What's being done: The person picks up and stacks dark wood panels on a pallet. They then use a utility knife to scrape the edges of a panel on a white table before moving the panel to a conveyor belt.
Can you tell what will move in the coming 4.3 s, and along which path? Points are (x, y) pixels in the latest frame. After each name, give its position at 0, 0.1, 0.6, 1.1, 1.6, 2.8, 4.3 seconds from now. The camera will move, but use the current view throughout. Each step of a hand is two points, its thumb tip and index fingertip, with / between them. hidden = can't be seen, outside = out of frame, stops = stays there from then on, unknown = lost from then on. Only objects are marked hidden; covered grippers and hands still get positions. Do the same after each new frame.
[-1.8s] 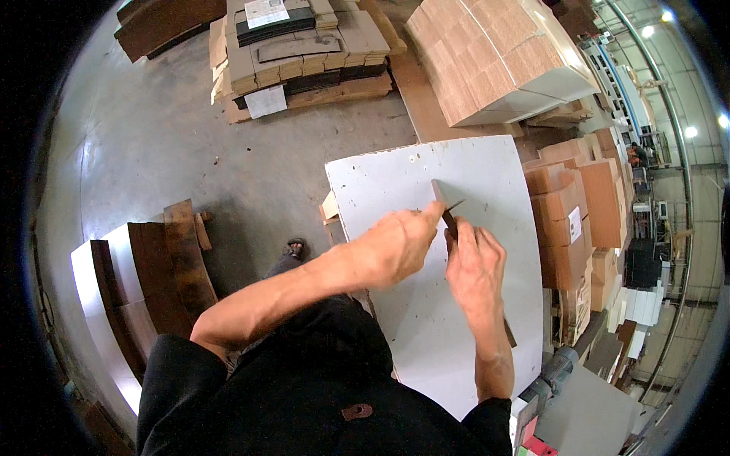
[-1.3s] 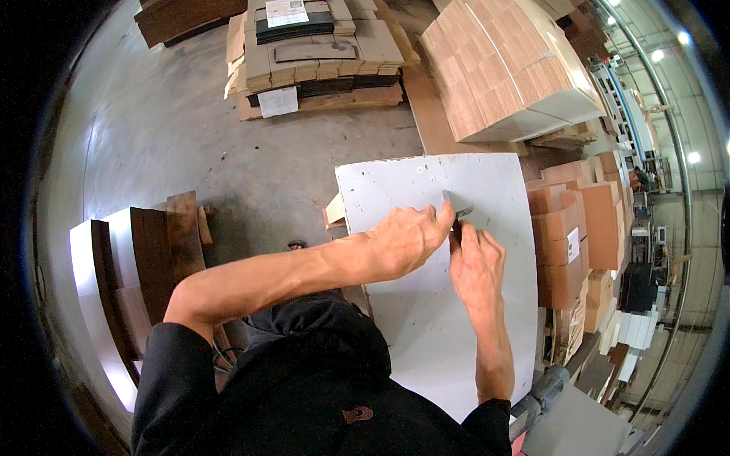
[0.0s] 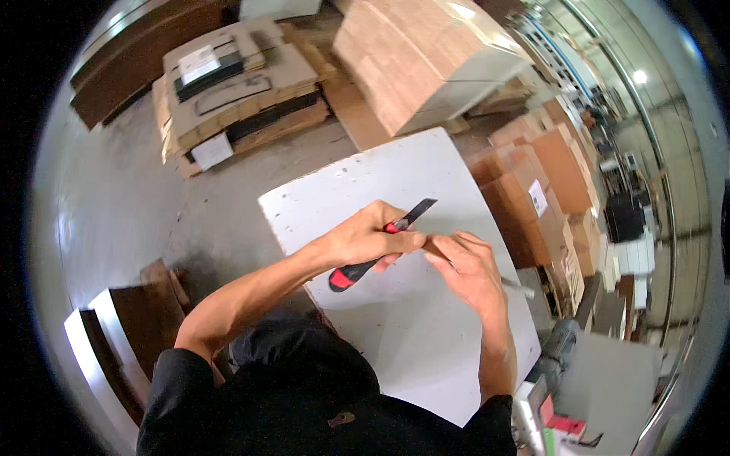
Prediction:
dark wood panel: (456, 258) (469, 262) (485, 256) (469, 241) (474, 228) (484, 256) (441, 348)
red and black utility knife: (376, 247) (394, 253) (439, 261) (345, 226) (389, 193) (165, 161) (411, 195)
left hand: (422, 240)/(407, 252) (431, 250)/(416, 262) (448, 253)/(437, 262) (358, 226)/(350, 236) (417, 208)/(404, 216) (205, 136)/(198, 138) (408, 266)/(401, 267)
right hand: (433, 254)/(435, 241) (442, 262)/(445, 249) (465, 263)/(487, 255) (463, 248)/(487, 238) (461, 236)/(485, 227) (465, 267)/(481, 268) (432, 396)/(423, 390)

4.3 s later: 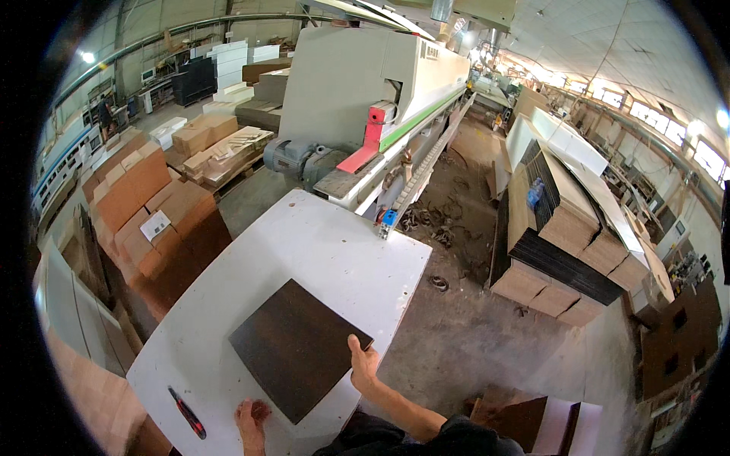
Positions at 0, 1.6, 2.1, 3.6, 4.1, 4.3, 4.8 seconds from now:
dark wood panel: (300, 348) (299, 444) outside hidden (78, 337) (97, 310) (126, 279)
left hand: (245, 400)/(250, 400) outside unknown
right hand: (352, 336)/(350, 341) (380, 438)/(368, 433) outside (134, 402)/(134, 393) (142, 364)/(143, 350) (142, 357)/(147, 346) (153, 369)/(158, 356)

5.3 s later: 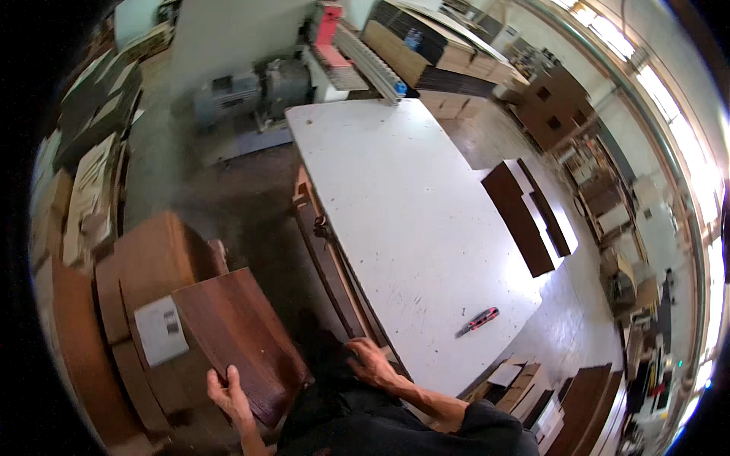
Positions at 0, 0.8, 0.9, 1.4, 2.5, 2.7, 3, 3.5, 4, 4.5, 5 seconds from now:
dark wood panel: (243, 342) (169, 191) (165, 185) (126, 138) (127, 73) (136, 59) (151, 43) (157, 29) (171, 17) (176, 11) (176, 8)
left hand: (230, 368)/(227, 373) (161, 197)/(162, 209) (157, 189)/(157, 200) (125, 145)/(123, 152) (110, 71)/(110, 69) (119, 58)/(121, 54) (136, 42)/(139, 39) (147, 31)/(148, 31) (161, 18)/(162, 17) (169, 10)/(168, 12) (170, 8)/(169, 9)
right hand: (351, 361)/(349, 345) (225, 189)/(219, 186) (212, 182)/(206, 180) (158, 149)/(158, 152) (143, 77)/(139, 83) (149, 63)/(147, 68) (159, 47)/(159, 51) (168, 25)/(167, 29) (181, 17)/(180, 20) (184, 10)/(182, 13) (184, 7)/(183, 9)

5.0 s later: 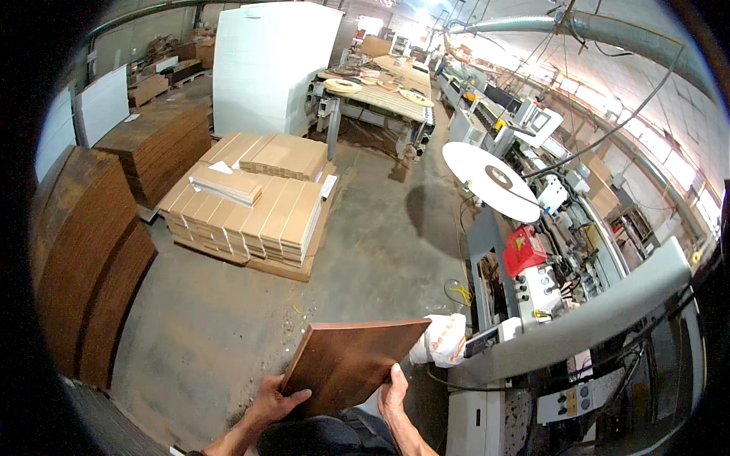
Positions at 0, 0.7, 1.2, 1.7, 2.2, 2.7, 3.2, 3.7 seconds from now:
dark wood panel: (348, 365) (365, 190) (390, 149) (420, 138) (444, 140) (457, 142) (461, 129) (458, 115)
left hand: (310, 392)/(305, 389) (352, 185)/(347, 190) (378, 136)/(374, 140) (411, 124)/(410, 126) (436, 123)/(437, 121) (448, 124)/(449, 124) (456, 120)/(454, 121) (455, 113)/(455, 113)
right hand: (397, 369)/(387, 361) (393, 202)/(387, 204) (408, 164)/(402, 166) (430, 150)/(424, 151) (442, 156)/(440, 152) (455, 158)/(450, 157) (466, 139)/(463, 142) (465, 131)/(465, 124)

